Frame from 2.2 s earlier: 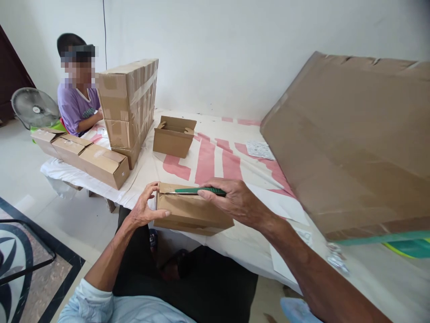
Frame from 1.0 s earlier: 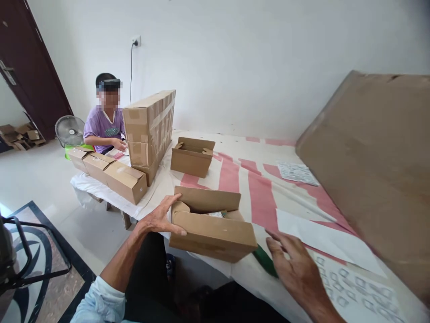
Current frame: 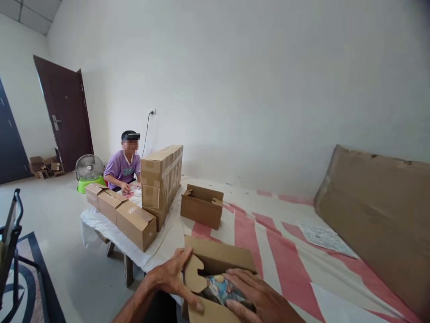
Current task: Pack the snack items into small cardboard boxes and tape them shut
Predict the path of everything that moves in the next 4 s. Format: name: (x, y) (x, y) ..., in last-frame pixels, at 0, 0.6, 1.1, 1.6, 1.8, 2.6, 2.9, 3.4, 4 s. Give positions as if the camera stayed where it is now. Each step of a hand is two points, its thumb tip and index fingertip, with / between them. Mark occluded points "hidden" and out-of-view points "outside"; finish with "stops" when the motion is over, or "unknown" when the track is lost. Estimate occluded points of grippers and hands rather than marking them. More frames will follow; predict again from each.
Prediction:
small cardboard box: (218, 283) (240, 298) (248, 317) (237, 293) stops
blue snack bag: (222, 288) (236, 286) (238, 270) (241, 248) (238, 231) (226, 194) (212, 214) (228, 205) (228, 205)
left hand: outside/(194, 245) (209, 313)/(201, 244) outside/(199, 245) (229, 263)/(224, 246) (213, 233)/(210, 227) (203, 196)/(198, 190) (197, 214)/(193, 208) (213, 230)/(211, 224) (206, 223)/(206, 214)

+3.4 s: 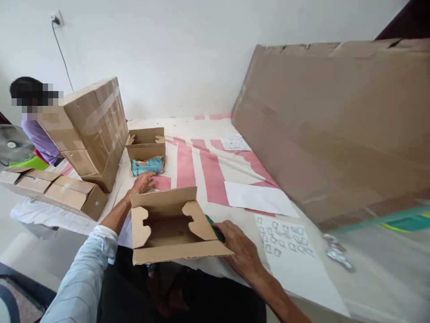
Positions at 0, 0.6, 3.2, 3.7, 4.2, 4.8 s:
small cardboard box: (175, 229) (175, 229) hidden (147, 146) stops
crumpled tape scraps: (337, 252) (337, 252) (337, 252) (337, 252) (332, 236) (338, 234)
left hand: (155, 179)/(154, 174) (139, 184)/(142, 172) unknown
right hand: (215, 234)/(211, 232) (211, 229)/(212, 230) (263, 257)/(262, 251) (290, 264)/(283, 255) (327, 240)/(325, 231) (333, 234)/(329, 227)

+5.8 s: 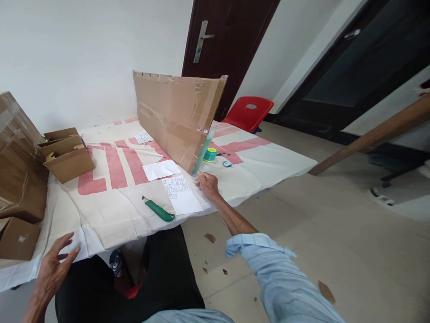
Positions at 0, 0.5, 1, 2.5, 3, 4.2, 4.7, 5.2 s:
small cardboard box: (17, 239) (17, 239) (17, 239) (17, 251) (82, 230) (119, 219) (124, 221) (123, 220)
crumpled tape scraps: (198, 180) (196, 179) (197, 179) hidden (195, 195) stops
left hand: (79, 247)/(75, 235) (85, 247)/(81, 235) (80, 249)/(76, 237) (39, 259)/(29, 240) (59, 251)/(45, 231) (82, 253)/(79, 228) (98, 265)/(86, 221) (107, 268)/(85, 225)
right hand: (198, 173)/(195, 182) (194, 178)/(193, 183) (201, 178)/(195, 176) (180, 190)/(181, 191) (142, 210)/(142, 203) (136, 214)/(134, 195) (150, 208)/(142, 196) (148, 209)/(142, 199)

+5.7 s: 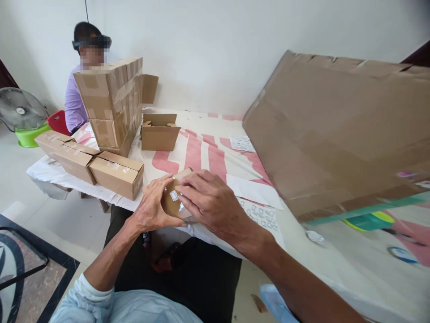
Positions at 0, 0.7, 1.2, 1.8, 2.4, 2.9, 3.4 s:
small cardboard box: (185, 197) (183, 204) (185, 203) (185, 202) (189, 200) (195, 206) (181, 197)
small white sticker: hidden hidden hidden hidden (183, 193) (219, 187) (271, 198)
left hand: (187, 231)/(177, 180) (188, 230)/(181, 179) (191, 230)/(183, 178) (193, 233)/(183, 175) (188, 232)/(176, 175) (175, 233)/(170, 183) (159, 217)/(149, 178)
right hand: (180, 191)/(177, 194) (181, 194)/(179, 195) (182, 191)/(176, 193) (184, 193)/(177, 194) (184, 185)/(188, 195) (211, 181)/(213, 189) (272, 199)/(271, 204)

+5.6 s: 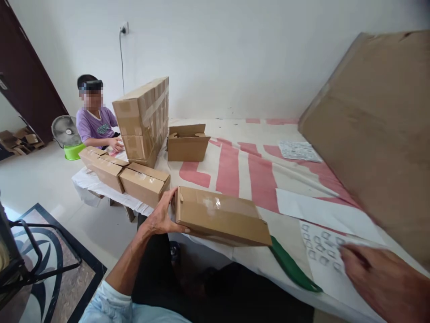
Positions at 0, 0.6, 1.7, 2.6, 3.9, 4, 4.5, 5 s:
green utility knife: (290, 266) hidden hidden (260, 213) (237, 202) (256, 201) (283, 209) (284, 210)
small cardboard box: (220, 216) (219, 213) (213, 211) (212, 215) stops
left hand: (190, 236)/(178, 186) (200, 236)/(182, 189) (188, 228)/(176, 190) (181, 228)/(173, 202) (183, 228)/(175, 207) (183, 228)/(176, 207) (184, 229)/(181, 206) (182, 231)/(179, 191)
right hand: (340, 249)/(338, 254) (243, 211)/(233, 209) (238, 216)/(231, 213) (258, 216)/(251, 209) (240, 204)/(240, 203) (253, 201)/(253, 202) (280, 214)/(274, 214) (278, 216)/(274, 208)

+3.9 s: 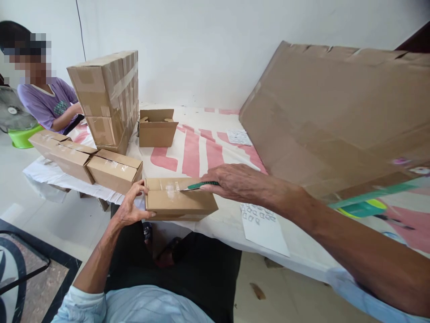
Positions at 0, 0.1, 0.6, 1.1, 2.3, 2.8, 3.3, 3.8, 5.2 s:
green utility knife: (200, 185) (214, 182) (231, 186) (231, 187) hidden hidden (222, 210) stops
small cardboard box: (180, 199) (180, 199) (180, 199) (180, 199) (177, 198) (176, 195) (184, 190) (188, 180) (188, 180)
yellow snack box: hidden hidden hidden hidden (179, 204) (175, 199) (193, 159) (195, 156) (187, 105)
left hand: (155, 215)/(147, 196) (155, 215)/(148, 195) (156, 216)/(153, 194) (155, 218)/(150, 179) (154, 216)/(148, 172) (154, 213)/(149, 170) (160, 199)/(155, 161) (164, 156)/(159, 135) (174, 113)/(161, 92)
right hand: (202, 186)/(202, 185) (213, 183)/(212, 183) (229, 191)/(224, 191) (227, 192)/(224, 186) (193, 213)/(188, 210) (187, 203)/(184, 203) (212, 159)/(200, 148) (210, 135)/(196, 128) (217, 115)/(221, 96)

